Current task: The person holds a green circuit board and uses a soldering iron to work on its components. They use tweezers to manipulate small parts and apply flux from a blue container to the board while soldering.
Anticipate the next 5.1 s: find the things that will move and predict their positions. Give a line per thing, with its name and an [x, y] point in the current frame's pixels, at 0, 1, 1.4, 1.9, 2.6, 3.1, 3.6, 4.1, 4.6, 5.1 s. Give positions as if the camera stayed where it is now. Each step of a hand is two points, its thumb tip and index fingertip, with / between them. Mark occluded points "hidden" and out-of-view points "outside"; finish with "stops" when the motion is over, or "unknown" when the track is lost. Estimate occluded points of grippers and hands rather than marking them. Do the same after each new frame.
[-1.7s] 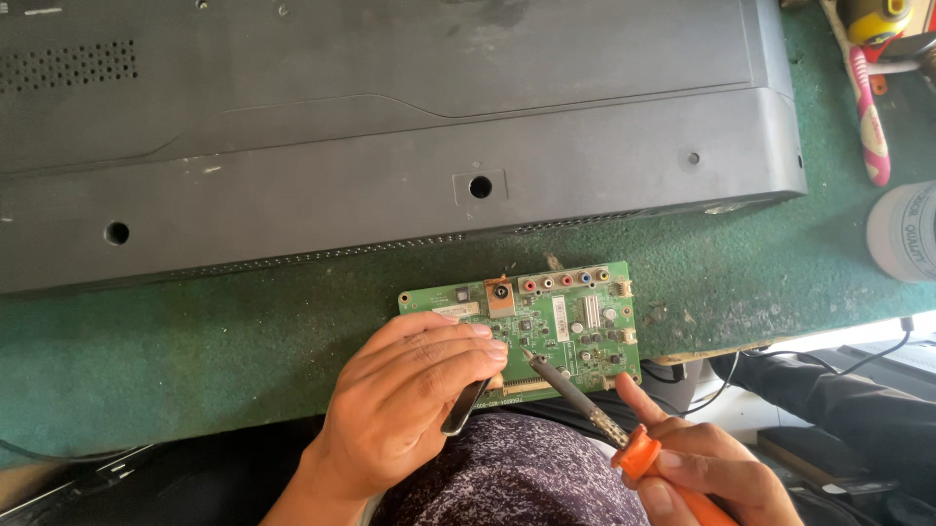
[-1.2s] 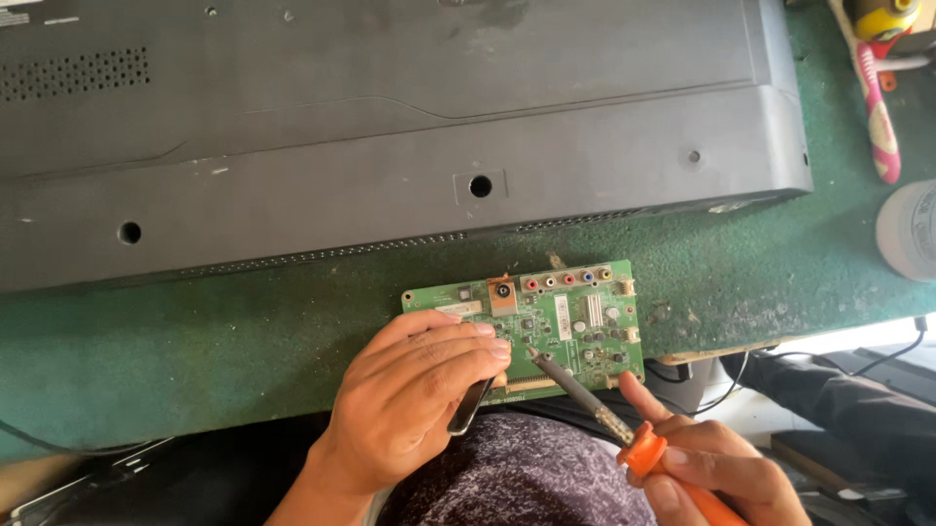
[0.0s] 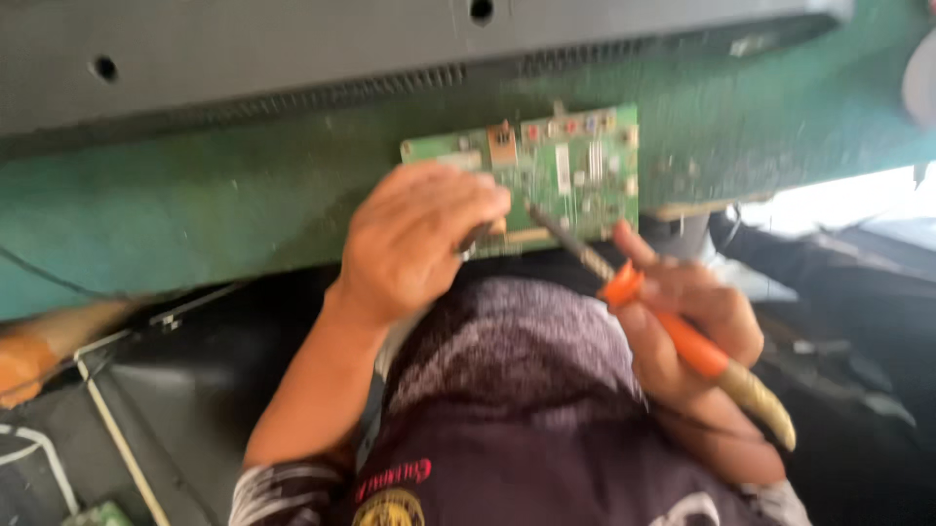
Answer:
left hand: [469, 241]/[503, 211] [495, 230]/[505, 216] [475, 222]/[502, 216] [483, 224]/[504, 215] [490, 223]/[503, 216] stops

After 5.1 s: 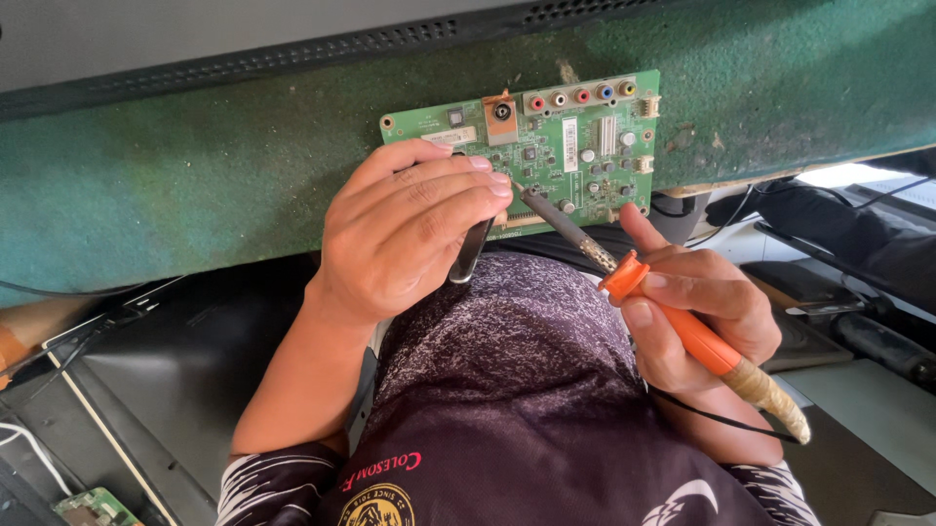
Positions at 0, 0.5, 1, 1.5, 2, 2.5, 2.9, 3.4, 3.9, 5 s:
black tweezers: [477, 238] [477, 238] [477, 238] [478, 237] [477, 239] [473, 239] [472, 240] [465, 235] [457, 228] [465, 225]
left hand: [490, 214]/[505, 206] [489, 213]/[503, 204] [488, 214]/[505, 203] [486, 214]/[505, 204] [486, 217]/[505, 204] [484, 220]/[504, 204] [481, 216]/[504, 205] [492, 220]/[499, 200] [476, 204]/[494, 190] [465, 200]/[496, 192]

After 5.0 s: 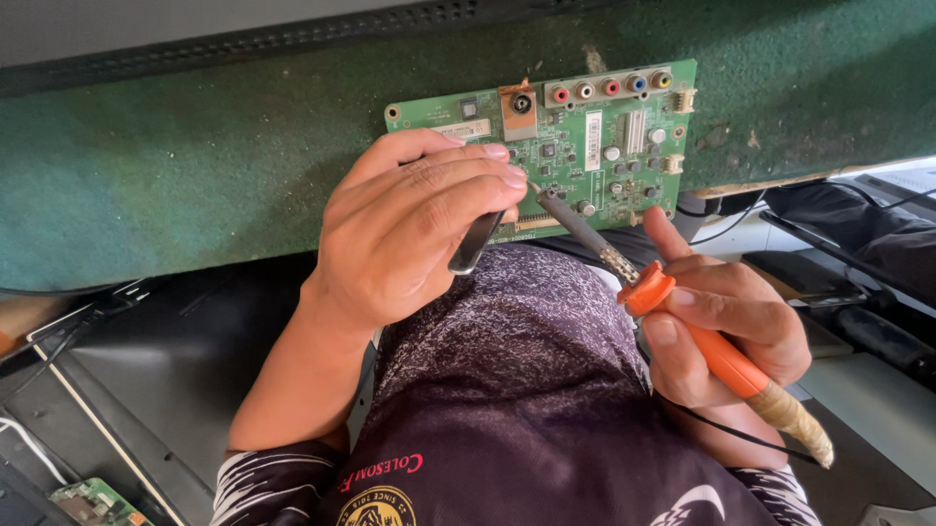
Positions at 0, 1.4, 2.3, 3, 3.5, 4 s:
orange-handled soldering iron: [648, 291] [648, 290] [652, 292] [654, 292] [658, 291] [667, 293]
black tweezers: [480, 234] [485, 239] [485, 240] [485, 236] [486, 232] [441, 204]
left hand: [480, 207]/[515, 197] [498, 212]/[521, 200] [496, 212]/[522, 199] [491, 218]/[519, 199] [494, 216]/[520, 193] [477, 217]/[476, 170]
right hand: [670, 323]/[682, 311] [670, 323]/[688, 315] [677, 325]/[694, 315] [680, 326]/[697, 317] [682, 327]/[701, 320] [696, 321]/[711, 320]

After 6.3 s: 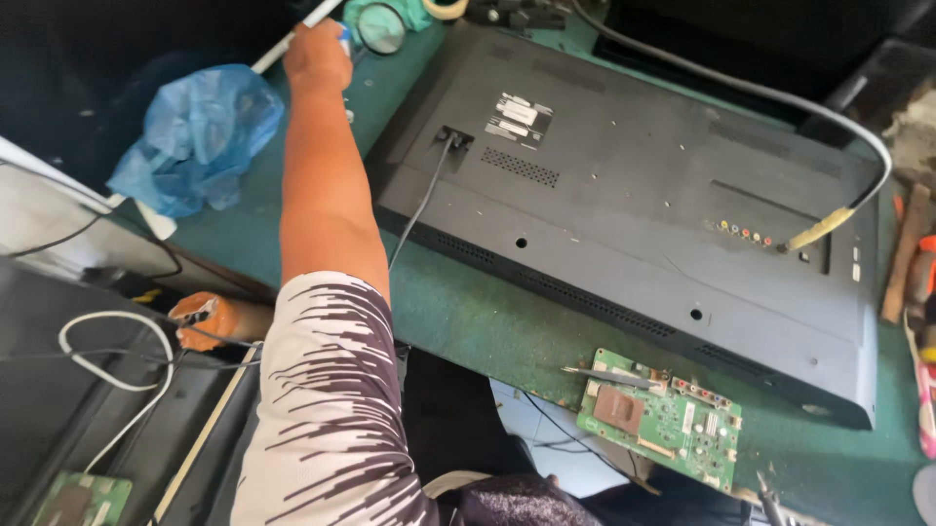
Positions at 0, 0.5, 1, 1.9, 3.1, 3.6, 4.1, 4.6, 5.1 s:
orange-handled soldering iron: hidden hidden outside outside [746, 524] outside [735, 524] [730, 519] [727, 518]
blue spool of solder wire: [345, 41] outside [413, 123] [640, 478] [627, 427] [644, 423] stops
left hand: [347, 57]/[347, 34] outside [494, 311]/[463, 301] [678, 521]/[646, 486] [641, 430]/[646, 404] [641, 431]/[669, 402] [648, 419]/[672, 405] stops

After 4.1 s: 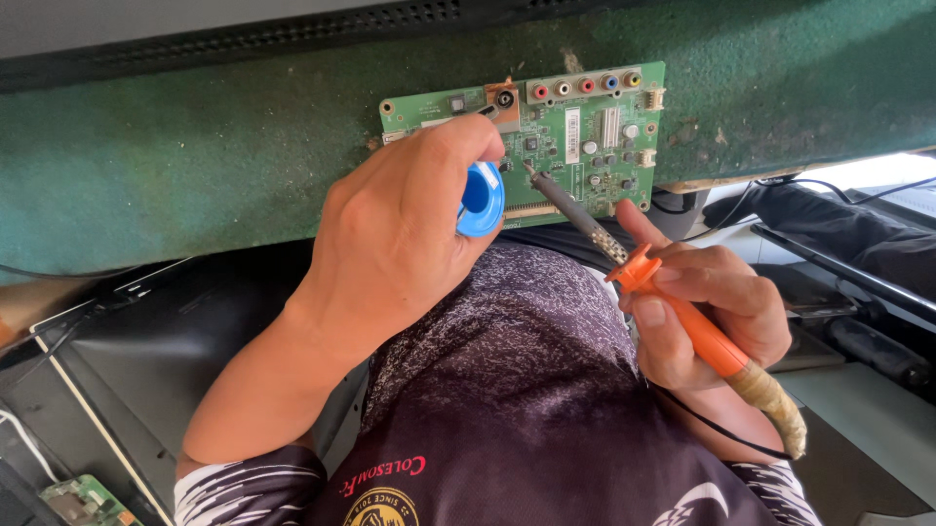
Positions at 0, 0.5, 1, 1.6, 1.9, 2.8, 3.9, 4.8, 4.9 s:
blue spool of solder wire: [477, 199] [474, 198] [475, 197] [474, 197] [474, 198] [475, 196] [471, 201] [474, 219] [474, 219]
left hand: [481, 183]/[489, 160] [483, 186]/[483, 162] [477, 185]/[483, 165] [481, 178]/[481, 164] [477, 178]/[483, 165] [478, 181]/[481, 162] [473, 189]/[478, 171] [473, 194]/[482, 187] [475, 194]/[482, 184]
right hand: [655, 303]/[671, 292] [644, 303]/[657, 290] [642, 301]/[656, 289] [642, 300]/[657, 289] [642, 302]/[655, 289] [641, 304]/[653, 289] [649, 309]/[661, 296] [637, 308]/[649, 298] [638, 309]/[649, 297]

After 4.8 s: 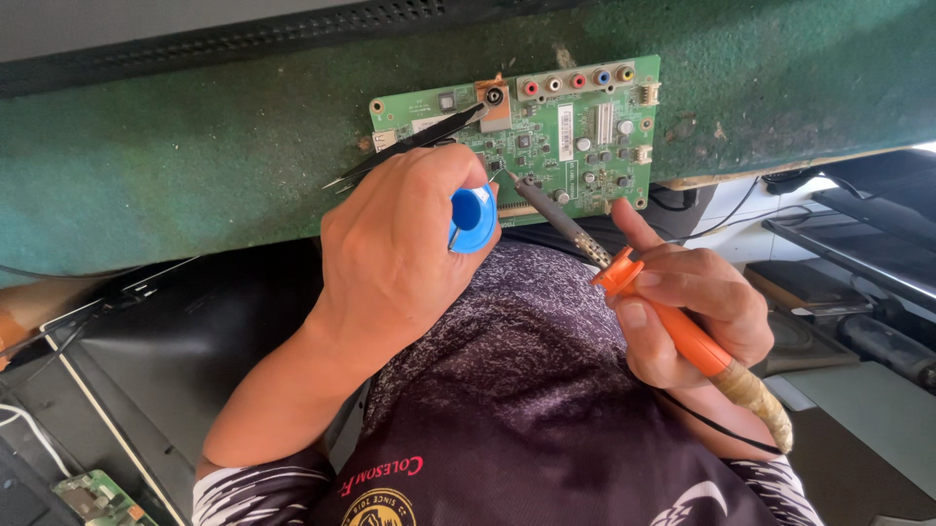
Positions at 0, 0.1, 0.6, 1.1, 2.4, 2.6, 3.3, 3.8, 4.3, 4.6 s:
right hand: [635, 307]/[647, 296] [635, 308]/[647, 296] [632, 309]/[647, 295] [633, 311]/[648, 297] [634, 315]/[649, 301] [634, 312]/[650, 300] [634, 311]/[649, 301] [649, 314]/[664, 301] stops

